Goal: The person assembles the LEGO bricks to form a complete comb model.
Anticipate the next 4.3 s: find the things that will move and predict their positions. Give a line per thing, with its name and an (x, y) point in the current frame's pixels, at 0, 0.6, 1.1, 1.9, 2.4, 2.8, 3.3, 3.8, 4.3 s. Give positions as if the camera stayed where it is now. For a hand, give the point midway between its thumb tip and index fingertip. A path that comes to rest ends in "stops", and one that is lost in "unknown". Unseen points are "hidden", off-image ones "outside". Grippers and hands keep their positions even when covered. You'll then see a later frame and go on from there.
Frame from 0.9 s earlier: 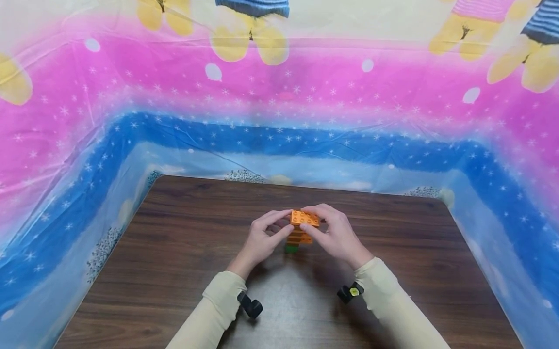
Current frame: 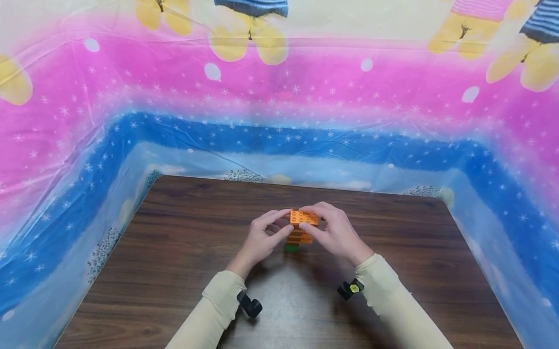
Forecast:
right hand: (293, 217) (294, 216) (296, 215) (295, 216) (294, 217) (295, 216) (296, 216) (301, 222) (303, 223)

